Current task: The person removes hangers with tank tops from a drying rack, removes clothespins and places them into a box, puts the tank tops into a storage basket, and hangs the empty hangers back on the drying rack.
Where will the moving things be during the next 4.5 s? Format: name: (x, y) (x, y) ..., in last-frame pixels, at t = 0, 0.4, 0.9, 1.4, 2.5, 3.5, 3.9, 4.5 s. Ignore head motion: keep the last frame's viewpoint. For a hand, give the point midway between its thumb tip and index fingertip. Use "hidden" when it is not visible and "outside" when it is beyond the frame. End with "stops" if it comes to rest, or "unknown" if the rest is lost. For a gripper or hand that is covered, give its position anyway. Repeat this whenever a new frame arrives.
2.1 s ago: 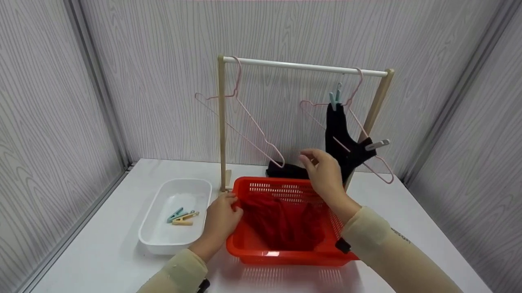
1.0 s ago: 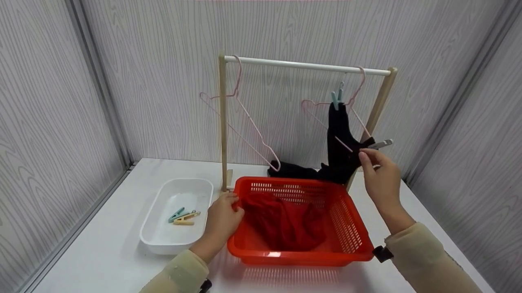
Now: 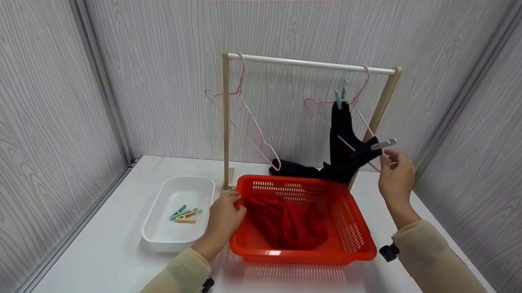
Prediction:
pink wire hanger: (354, 121) (353, 122) (352, 122) (350, 120) (340, 120) (325, 143) (322, 147) (322, 147)
black tank top: (343, 159) (343, 160) (341, 160) (340, 158) (333, 156) (324, 167) stops
teal clothespin: (340, 98) (340, 98) (338, 98) (337, 95) (324, 96) (306, 120) stops
gray clothespin: (383, 144) (384, 145) (384, 145) (384, 143) (379, 146) (367, 165) stops
left hand: (238, 196) (238, 197) (238, 197) (238, 197) (238, 196) (238, 196) (241, 196) (270, 178)
right hand: (380, 151) (379, 152) (380, 153) (383, 149) (377, 153) (365, 171) stops

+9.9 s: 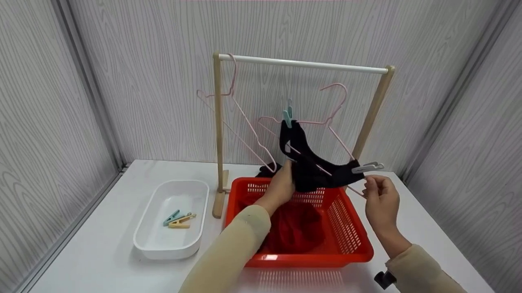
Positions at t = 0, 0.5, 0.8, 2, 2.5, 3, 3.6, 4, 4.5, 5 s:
black tank top: (310, 173) (311, 167) (315, 164) (318, 188) (314, 188) (313, 190) (311, 189) (312, 189) (317, 190) (322, 190)
left hand: (291, 165) (293, 156) (298, 153) (301, 180) (284, 172) (283, 181) (284, 183) (280, 180) (291, 170) (296, 167)

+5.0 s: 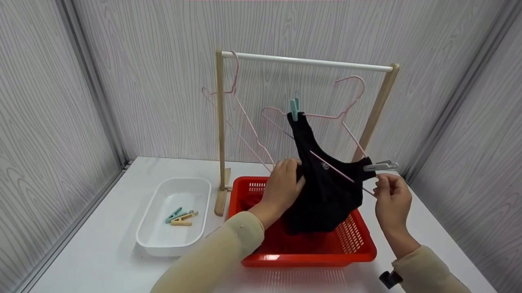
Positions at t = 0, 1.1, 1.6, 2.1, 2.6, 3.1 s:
pink wire hanger: (334, 138) (326, 144) (324, 147) (323, 147) (325, 147) hidden
black tank top: (325, 189) (316, 192) (315, 193) (315, 193) (316, 194) hidden
teal clothespin: (294, 109) (286, 119) (283, 122) (283, 122) (284, 123) hidden
left hand: (298, 166) (291, 186) (286, 191) (288, 183) (301, 164) unknown

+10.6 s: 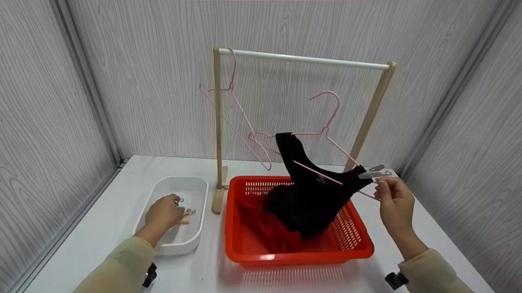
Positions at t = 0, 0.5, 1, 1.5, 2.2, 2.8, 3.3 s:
left hand: (178, 200) (175, 204) (175, 205) (177, 198) (183, 172) (201, 152) unknown

